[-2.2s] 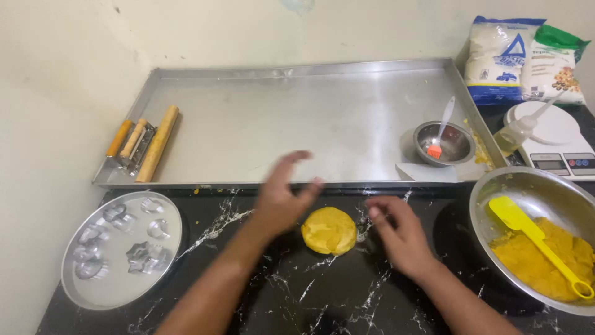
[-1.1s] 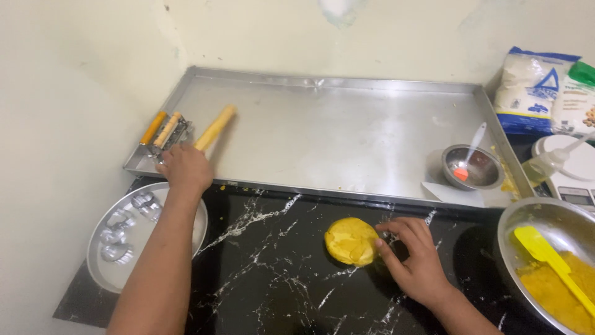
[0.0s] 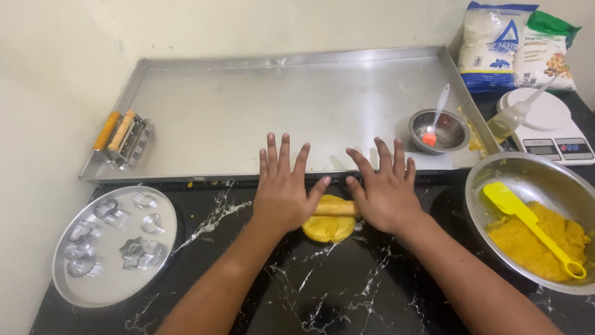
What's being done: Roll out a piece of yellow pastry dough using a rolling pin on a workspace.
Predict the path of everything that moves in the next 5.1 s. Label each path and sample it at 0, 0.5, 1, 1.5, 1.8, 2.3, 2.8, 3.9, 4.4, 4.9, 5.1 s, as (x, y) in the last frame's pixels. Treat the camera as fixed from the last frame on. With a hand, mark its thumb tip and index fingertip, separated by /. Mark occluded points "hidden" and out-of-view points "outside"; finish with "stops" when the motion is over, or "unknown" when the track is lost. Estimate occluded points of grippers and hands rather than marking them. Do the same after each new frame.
wooden rolling pin: (333, 208) (331, 208) (329, 213) (330, 229) (331, 203) (330, 219) (329, 230) (332, 235) (328, 230) (329, 245) (330, 235)
left hand: (326, 181)/(303, 143) (324, 176)/(299, 140) (321, 181)/(299, 144) (323, 214)/(305, 174) (325, 169)/(300, 133) (326, 201)/(304, 158) (333, 223)/(311, 179) (325, 233)/(308, 194) (312, 216)/(295, 197) (316, 220)/(297, 184) (322, 207)/(299, 167)
right hand: (350, 181)/(351, 149) (345, 175)/(349, 139) (341, 182)/(345, 147) (342, 218)/(338, 184) (340, 164)/(347, 130) (337, 196)/(336, 163) (336, 227)/(337, 188) (342, 235)/(340, 201) (344, 225)/(365, 214) (347, 223)/(355, 196) (343, 211)/(345, 175)

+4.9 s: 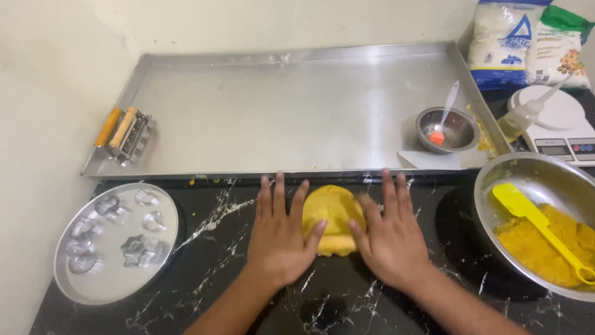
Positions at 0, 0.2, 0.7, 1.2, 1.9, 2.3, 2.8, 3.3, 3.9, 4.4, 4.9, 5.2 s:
wooden rolling pin: (336, 243) (336, 233) (334, 232) (331, 219) (333, 204) (333, 231) (332, 196) (334, 237) (330, 181) (332, 182) (335, 209) (334, 238)
left hand: (321, 217)/(302, 180) (327, 204)/(304, 163) (332, 208)/(305, 162) (334, 189)/(309, 141) (336, 169)/(310, 126) (343, 234)/(330, 183) (328, 153)/(302, 122) (339, 243)/(317, 197) (317, 122)/(298, 99) (319, 131)/(301, 109) (331, 183)/(318, 146) (334, 239)/(305, 200)
right hand: (353, 221)/(361, 193) (348, 208)/(351, 171) (342, 204)/(347, 168) (343, 181)/(348, 147) (344, 158)/(350, 127) (342, 222)/(342, 186) (341, 150)/(345, 121) (342, 245)/(339, 203) (347, 122)/(349, 95) (339, 126)/(344, 95) (341, 176)/(346, 142) (345, 239)/(340, 205)

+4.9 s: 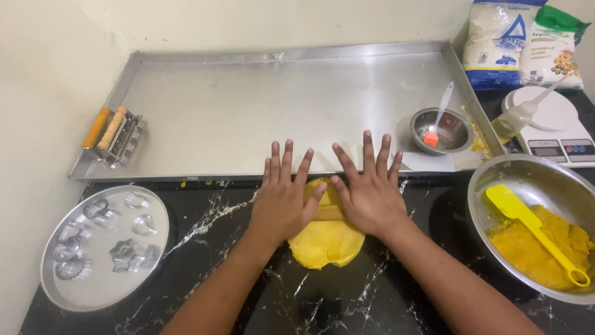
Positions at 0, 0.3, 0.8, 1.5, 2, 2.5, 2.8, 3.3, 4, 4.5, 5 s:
wooden rolling pin: (326, 212) (325, 241) (323, 203) (320, 183) (323, 207) (326, 253) (325, 244) (322, 205) (355, 166) (354, 170) (351, 178)
left hand: (322, 186)/(309, 150) (324, 243)/(296, 204) (311, 161)/(296, 132) (303, 128)/(284, 111) (316, 181)/(298, 142) (317, 270)/(293, 223) (317, 249)/(300, 204) (293, 164)/(287, 152) (297, 182)/(289, 184) (326, 193)/(331, 173) (328, 198)/(334, 182)
right hand: (332, 179)/(337, 145) (335, 242)/(330, 208) (338, 160)/(337, 131) (335, 122)/(337, 100) (329, 175)/(333, 143) (349, 265)/(347, 229) (341, 251)/(347, 209) (337, 185)/(340, 167) (349, 184)/(365, 187) (354, 200)/(350, 180) (354, 206)/(351, 186)

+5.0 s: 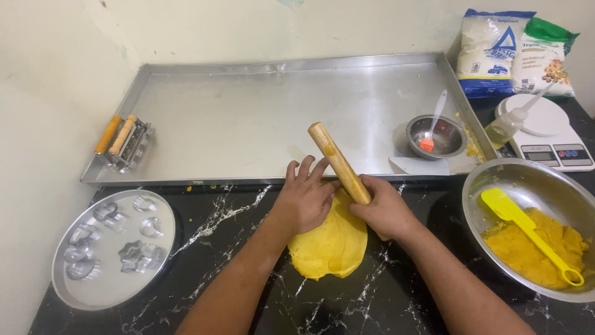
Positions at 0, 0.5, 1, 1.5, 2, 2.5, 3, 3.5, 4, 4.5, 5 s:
wooden rolling pin: (351, 181) (359, 179) (360, 173) (407, 160) (427, 159) (428, 149) (331, 172) (338, 246) (336, 228) (334, 215) (331, 188)
flat piece of yellow dough: (329, 234) (327, 236) (326, 239) (333, 204) (333, 155) (338, 186) (336, 234) (337, 227) (338, 234) (334, 233) (333, 229)
left hand: (328, 200)/(335, 184) (333, 203)/(331, 188) (326, 213)/(327, 204) (325, 192)/(326, 182) (333, 129)/(323, 119) (305, 204)/(302, 204) (303, 247)/(285, 251) (327, 234)/(314, 197) (334, 201)/(314, 162) (325, 177)/(308, 145) (321, 149)/(296, 126)
right hand: (353, 208)/(351, 189) (348, 215)/(351, 190) (348, 218)/(349, 191) (377, 198)/(385, 183) (363, 186)/(386, 171) (375, 187)/(383, 174) (336, 193)/(347, 174) (332, 259)/(329, 220) (341, 197)/(340, 164) (345, 177)/(344, 152) (342, 150)/(347, 124)

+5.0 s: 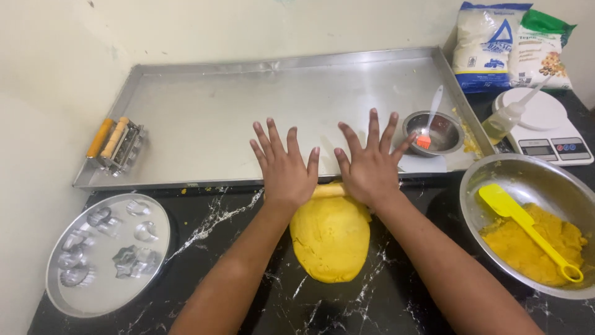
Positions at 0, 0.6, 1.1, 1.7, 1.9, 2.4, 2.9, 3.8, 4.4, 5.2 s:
wooden rolling pin: (327, 191) (327, 193) (327, 204) (326, 239) (325, 240) (330, 283) (332, 282) (329, 241) (328, 217) (328, 202)
left hand: (316, 150)/(290, 128) (331, 163)/(310, 132) (312, 148)/(294, 122) (318, 220)/(293, 181) (301, 221)/(284, 206) (296, 254)/(286, 233) (316, 274)/(301, 229) (328, 204)/(307, 161) (329, 179)/(301, 142) (323, 159)/(297, 125)
right hand: (337, 151)/(342, 125) (331, 161)/(334, 129) (345, 147)/(353, 118) (337, 225)/(335, 194) (350, 230)/(368, 224) (367, 267)/(369, 259) (357, 267)/(350, 231) (338, 201)/(341, 164) (336, 175)/(340, 143) (335, 155)/(336, 129)

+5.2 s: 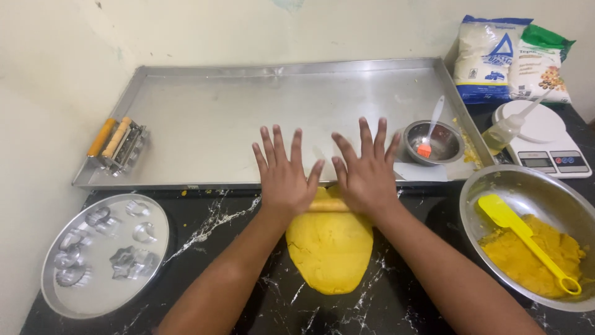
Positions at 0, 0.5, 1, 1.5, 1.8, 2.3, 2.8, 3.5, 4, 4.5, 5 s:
wooden rolling pin: (327, 206) (326, 211) (326, 257) (325, 200) (326, 196) (325, 218) (323, 227) (325, 273) (325, 232) (325, 201) (326, 225)
left hand: (323, 164)/(298, 130) (321, 181)/(301, 145) (321, 276)/(302, 231) (317, 157)/(293, 123) (316, 151)/(291, 122) (306, 158)/(281, 128) (307, 177)/(288, 152) (330, 269)/(312, 219) (311, 192)/(287, 164) (316, 155)/(296, 132) (336, 205)/(310, 160)
right hand: (334, 160)/(336, 135) (329, 173)/(334, 142) (338, 272)/(332, 233) (331, 156)/(331, 127) (334, 147)/(338, 119) (338, 162)/(347, 131) (333, 176)/(338, 145) (338, 264)/(337, 225) (339, 185)/(342, 160) (336, 149)/(340, 124) (332, 194)/(338, 162)

